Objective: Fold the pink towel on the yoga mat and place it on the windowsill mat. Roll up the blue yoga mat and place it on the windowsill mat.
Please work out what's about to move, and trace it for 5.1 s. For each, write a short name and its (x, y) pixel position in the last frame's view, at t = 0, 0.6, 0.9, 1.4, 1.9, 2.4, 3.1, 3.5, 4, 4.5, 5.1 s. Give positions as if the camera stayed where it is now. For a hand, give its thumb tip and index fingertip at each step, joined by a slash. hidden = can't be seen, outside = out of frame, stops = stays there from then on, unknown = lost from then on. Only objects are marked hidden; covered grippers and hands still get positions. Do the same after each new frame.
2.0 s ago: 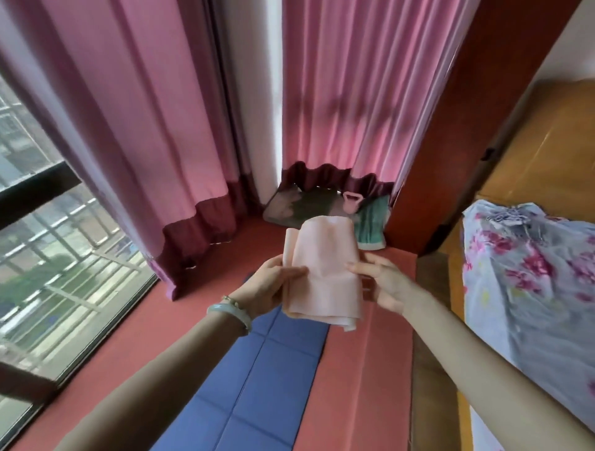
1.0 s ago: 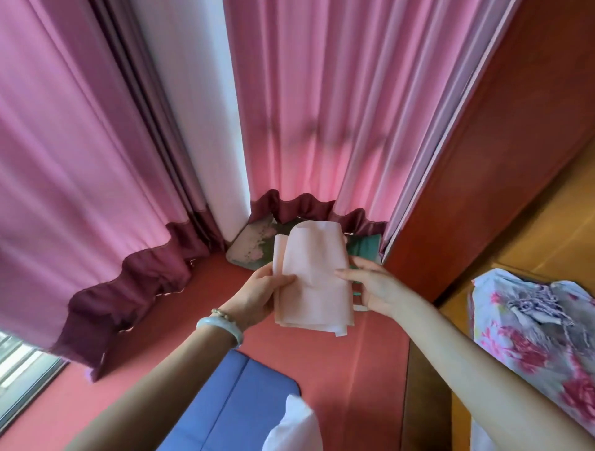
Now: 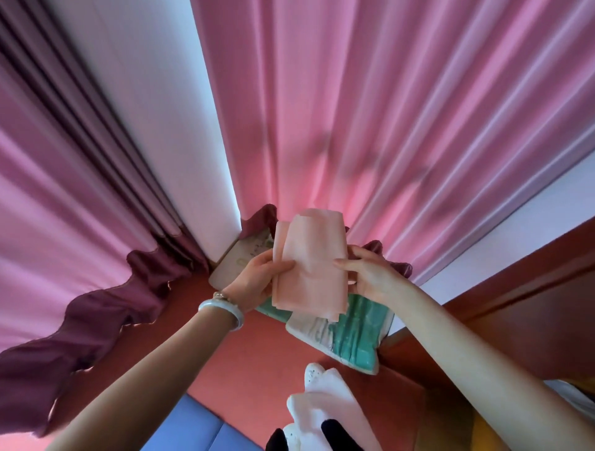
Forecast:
folded pink towel: (311, 264) (341, 260) (334, 289) (326, 313) (327, 312) (326, 310) (326, 310) (326, 310) (326, 310) hidden hidden
left hand: (293, 264)/(297, 256) (331, 253)/(333, 250) (326, 283)/(330, 278) (317, 308)/(319, 307) (320, 311)/(313, 305) (325, 272)/(323, 260) (308, 183)/(296, 155) (262, 184)/(231, 155) (225, 316)/(152, 313) unknown
right hand: (332, 264)/(329, 252) (355, 265)/(355, 254) (345, 292)/(347, 284) (333, 315)/(334, 311) (335, 315)/(341, 311) (349, 273)/(353, 261) (338, 186)/(348, 153) (301, 176)/(296, 140) (246, 258)/(205, 219) outside unknown

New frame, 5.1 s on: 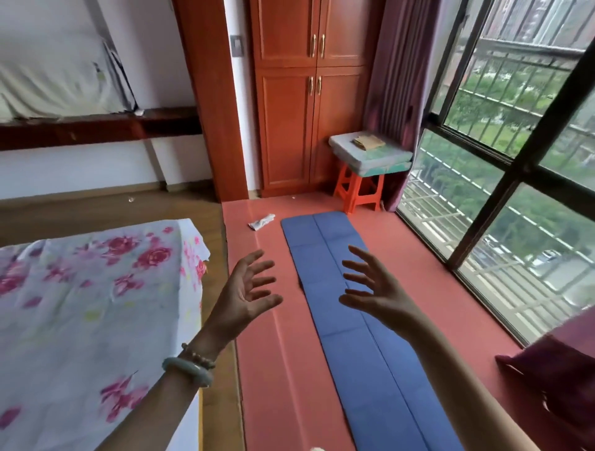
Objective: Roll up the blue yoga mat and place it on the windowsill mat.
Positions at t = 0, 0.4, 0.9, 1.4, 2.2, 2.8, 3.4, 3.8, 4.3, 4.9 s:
left hand: (283, 299)/(266, 252) (251, 215)/(237, 191) (233, 164)/(224, 153) (221, 129)/(217, 118) (241, 104)/(240, 97) (247, 94)/(251, 91) (264, 95)/(272, 91) (296, 103)/(305, 98) (325, 106)/(335, 106) (337, 119)/(346, 122)
right hand: (341, 300)/(347, 249) (292, 215)/(297, 183) (266, 162)/(269, 138) (247, 133)/(252, 115) (261, 110)/(268, 100) (263, 104)/(272, 96) (275, 101)/(286, 95) (300, 109)/(311, 103) (324, 114)/(335, 111) (331, 125)/(339, 127)

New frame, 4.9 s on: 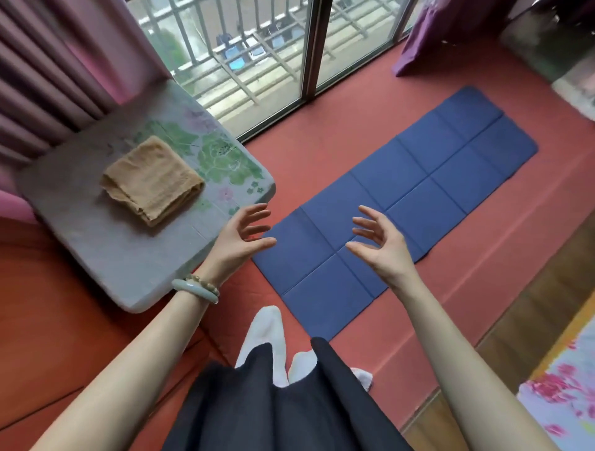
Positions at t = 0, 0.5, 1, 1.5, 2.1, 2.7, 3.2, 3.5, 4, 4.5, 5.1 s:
blue yoga mat with green underside: (406, 195) (406, 195) (406, 195) (406, 195) (406, 195) (406, 195) (346, 256) (347, 254) (346, 253) (346, 251) (348, 248)
left hand: (277, 240)/(267, 206) (303, 295)/(286, 263) (282, 312)/(272, 297) (280, 296)/(276, 288) (272, 290)/(269, 282) (278, 287)/(277, 279) (283, 292)/(284, 275) (280, 287)/(285, 276) (288, 279)/(284, 275) (297, 275)/(287, 267) (304, 272)/(298, 260)
right hand: (349, 245)/(358, 209) (365, 301)/(369, 267) (335, 308)/(335, 290) (301, 296)/(301, 288) (289, 307)/(295, 298) (296, 306)/(297, 304) (307, 295)/(305, 296) (308, 297)/(309, 295) (305, 311)/(308, 303) (310, 293)/(314, 294) (315, 288)/(320, 291)

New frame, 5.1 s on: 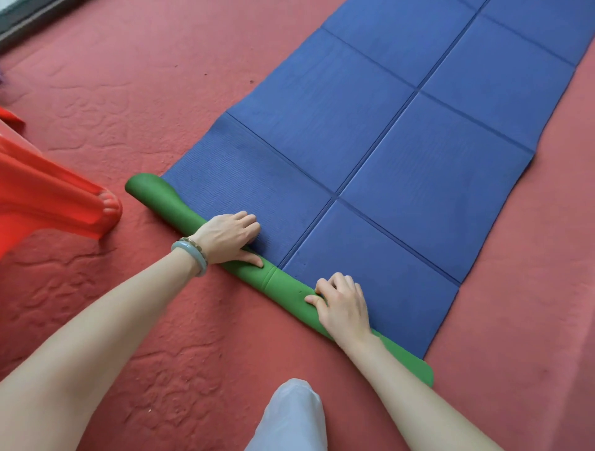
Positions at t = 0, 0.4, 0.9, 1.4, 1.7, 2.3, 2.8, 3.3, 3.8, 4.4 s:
blue yoga mat with green underside: (372, 163) (373, 162) (373, 157) (392, 145) (391, 140) (387, 126) (400, 109) (427, 103) (404, 116) (401, 91)
left hand: (268, 261)/(247, 235) (269, 256)/(246, 242) (253, 255)/(253, 241) (273, 224)/(271, 212) (259, 248)/(273, 215) (288, 219)/(297, 193) (271, 215)/(298, 201) (271, 218)/(292, 203) (289, 216)/(303, 193) (322, 196)/(318, 179)
right hand: (308, 295)/(323, 302) (301, 343)/(320, 309) (312, 293)/(324, 270) (329, 282)/(343, 270) (342, 264)/(356, 256) (334, 285)/(364, 255) (340, 256)/(362, 237) (342, 254)/(359, 236) (346, 255)/(364, 239) (350, 257)/(376, 224)

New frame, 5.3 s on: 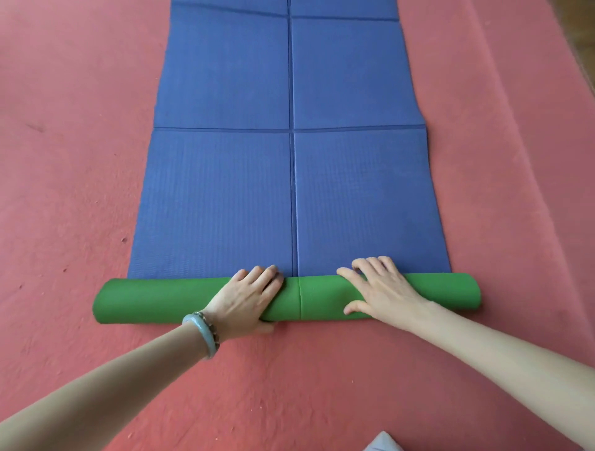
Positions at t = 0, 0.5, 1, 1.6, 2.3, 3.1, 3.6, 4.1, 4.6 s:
blue yoga mat with green underside: (293, 163) (295, 165) (296, 167) (299, 175) (298, 167) (299, 207) (299, 203) (297, 196) (298, 190)
left hand: (275, 326)/(277, 275) (277, 308)/(278, 260) (266, 307)/(268, 265) (282, 322)/(279, 283) (267, 307)/(263, 267) (281, 373)/(275, 323) (273, 370)/(279, 315) (279, 355)/(287, 301) (257, 348)/(259, 285)
right hand: (345, 315)/(348, 271) (342, 324)/(352, 273) (340, 301)/(344, 266) (361, 336)/(343, 277) (348, 308)/(329, 243) (367, 363)/(337, 317) (363, 359)/(333, 309) (369, 363)/(343, 290) (362, 328)/(331, 279)

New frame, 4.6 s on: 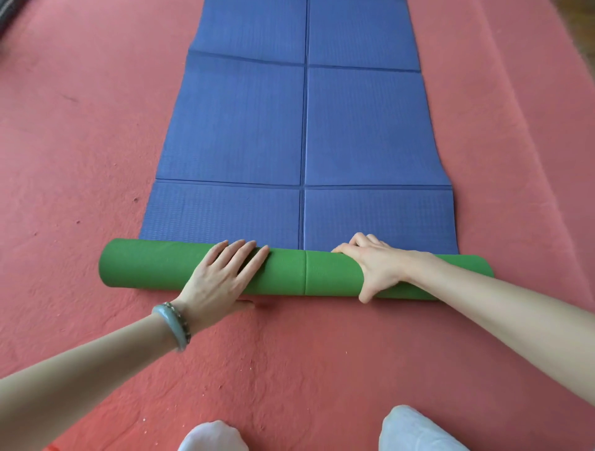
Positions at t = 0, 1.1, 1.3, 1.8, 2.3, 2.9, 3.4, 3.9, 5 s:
blue yoga mat with green underside: (303, 156) (304, 159) (303, 173) (300, 168) (299, 155) (303, 149) (302, 178) (300, 166) (300, 144)
left hand: (251, 310)/(258, 246) (251, 317)/(248, 271) (254, 344)/(248, 295) (255, 329)/(256, 259) (264, 299)/(264, 249) (245, 292)/(255, 240) (246, 344)/(252, 295) (272, 323)/(266, 259) (248, 277)/(256, 212)
right hand: (358, 297)/(330, 250) (372, 305)/(343, 267) (376, 328)/(344, 294) (363, 296)/(355, 255) (369, 328)/(354, 249) (369, 280)/(342, 240) (376, 341)/(347, 299) (369, 292)/(355, 270) (359, 268)/(344, 212)

